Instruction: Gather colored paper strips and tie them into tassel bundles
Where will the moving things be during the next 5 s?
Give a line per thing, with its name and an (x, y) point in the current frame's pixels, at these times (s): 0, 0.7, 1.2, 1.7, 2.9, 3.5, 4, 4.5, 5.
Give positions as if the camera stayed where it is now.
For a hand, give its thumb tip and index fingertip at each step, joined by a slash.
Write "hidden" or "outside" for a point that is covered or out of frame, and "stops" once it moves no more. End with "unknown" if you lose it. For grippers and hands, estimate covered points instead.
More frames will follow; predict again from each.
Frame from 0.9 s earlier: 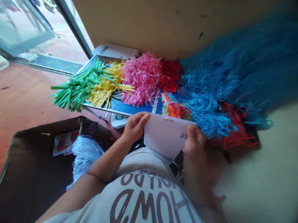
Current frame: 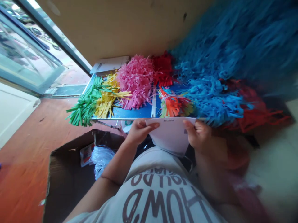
white printed packaging bag: (170, 134) (192, 136) (199, 144) (194, 153) (171, 144) (177, 147) stops
tan sticker sheet: hidden (245, 146) (245, 146) (239, 149) (117, 125) (117, 124) (115, 126) (114, 128) (116, 131)
left hand: (158, 124)/(156, 124) (177, 128)/(175, 125) (181, 134)/(190, 136) (179, 140)/(184, 144) (159, 135)/(160, 136) (164, 139)/(165, 139) (166, 140)/(168, 140) (166, 140)/(167, 141) (166, 138)/(167, 138)
right hand: (182, 121)/(184, 130) (224, 132)/(208, 129) unknown

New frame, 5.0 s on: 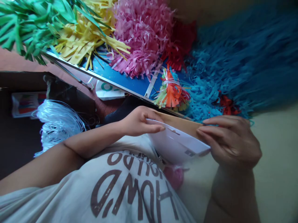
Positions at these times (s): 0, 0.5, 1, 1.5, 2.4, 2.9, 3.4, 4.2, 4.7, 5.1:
white printed packaging bag: (177, 144) (171, 136) (167, 139) (176, 124) (183, 119) (183, 118) (182, 118) (165, 127) (159, 126) (156, 95)
tan sticker sheet: hidden (184, 118) hidden hidden hidden hidden hidden hidden hidden (94, 70)
left hand: (166, 130)/(165, 130) (163, 121)/(162, 120) (164, 128)/(161, 128) (166, 117)/(154, 122) (165, 116)/(154, 125) (165, 118)/(161, 123) (163, 120)/(158, 124) (162, 124)/(151, 126) (141, 121)/(143, 108) (71, 51)/(73, 44)
right hand: (199, 132)/(197, 130) (189, 125)/(230, 110) (179, 121)/(215, 98) (201, 131)/(232, 125) (169, 121)/(168, 121) (168, 117)/(168, 120) (165, 118)/(170, 122) (164, 120)/(172, 112) (170, 134)/(171, 125) unknown

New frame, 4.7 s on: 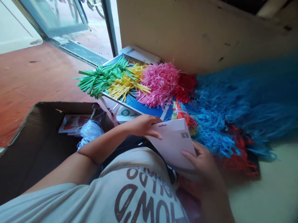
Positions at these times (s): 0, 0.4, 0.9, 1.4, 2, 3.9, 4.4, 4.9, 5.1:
white printed packaging bag: (174, 144) (172, 120) (169, 84) (145, 99) (165, 103) (182, 137) (172, 149) (168, 134) (180, 132)
tan sticker sheet: hidden (141, 106) (148, 93) hidden hidden (151, 92) stops
multicolored tassel bundle: (184, 116) (184, 116) (184, 116) (178, 122) (199, 135) hidden hidden hidden hidden
left hand: (161, 138)/(162, 129) (129, 96)/(130, 93) (149, 97)/(145, 85) (129, 85)/(132, 82) (154, 93)/(157, 88) (175, 127)/(178, 128) (155, 120)/(159, 125) (148, 125)/(153, 122) (154, 133)/(161, 126)

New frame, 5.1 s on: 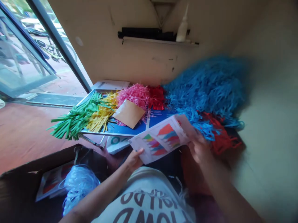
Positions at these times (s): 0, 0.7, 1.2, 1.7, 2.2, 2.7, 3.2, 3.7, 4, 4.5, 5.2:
white printed packaging bag: (162, 139) (155, 144) (158, 147) (157, 144) (158, 141) stops
left hand: (141, 150)/(147, 141) (154, 144)/(148, 141) (151, 133)/(150, 135) (152, 129)/(150, 125) (151, 129)/(153, 127) (155, 123)/(153, 126) (154, 126)/(155, 128) (156, 128)/(156, 130) (155, 128)/(157, 128) (159, 126)/(160, 127) (161, 125)/(159, 128)
right hand: (192, 133)/(189, 126) (160, 147)/(165, 140) (166, 138)/(168, 136) (165, 131)/(169, 130) (165, 130)/(167, 128) (167, 129)/(168, 128) (167, 130)/(165, 128) (166, 130)/(165, 127) (165, 130)/(164, 127) (166, 128)/(163, 127) (166, 126)/(163, 126)

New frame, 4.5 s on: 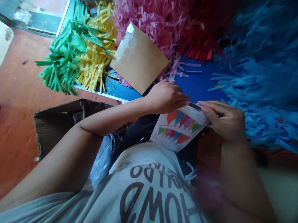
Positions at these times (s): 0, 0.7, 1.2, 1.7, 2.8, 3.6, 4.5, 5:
white printed packaging bag: (179, 126) (178, 126) (178, 125) (178, 125) (173, 135) (173, 134) (166, 143) (164, 144)
left hand: (189, 102)/(188, 100) (193, 98)/(186, 100) (193, 98)/(186, 100) (167, 104)/(162, 97) (164, 113)/(163, 109) (174, 111)/(173, 103) (172, 118)/(172, 101) (177, 121)/(170, 116)
right hand: (202, 107)/(197, 104) (203, 102)/(197, 101) (201, 104)/(199, 101) (204, 117)/(220, 112) (203, 126)/(208, 123) (204, 121)/(203, 115) (182, 116)/(179, 113) (178, 121)/(172, 117)

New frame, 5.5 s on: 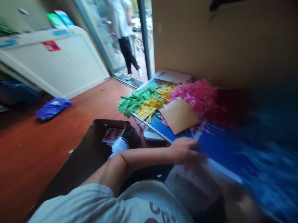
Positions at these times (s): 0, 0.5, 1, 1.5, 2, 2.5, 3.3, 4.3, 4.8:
white printed packaging bag: (198, 185) (200, 182) (202, 181) (201, 181) (201, 180) (207, 188) (226, 186) (229, 190) (228, 195)
left hand: (202, 166)/(202, 157) (215, 174)/(233, 173) (225, 177)/(231, 173) (219, 172)/(234, 174) (219, 171)/(233, 173) (225, 180)/(232, 177) (228, 193)/(234, 185) (232, 195)/(229, 192) (228, 199)/(223, 192)

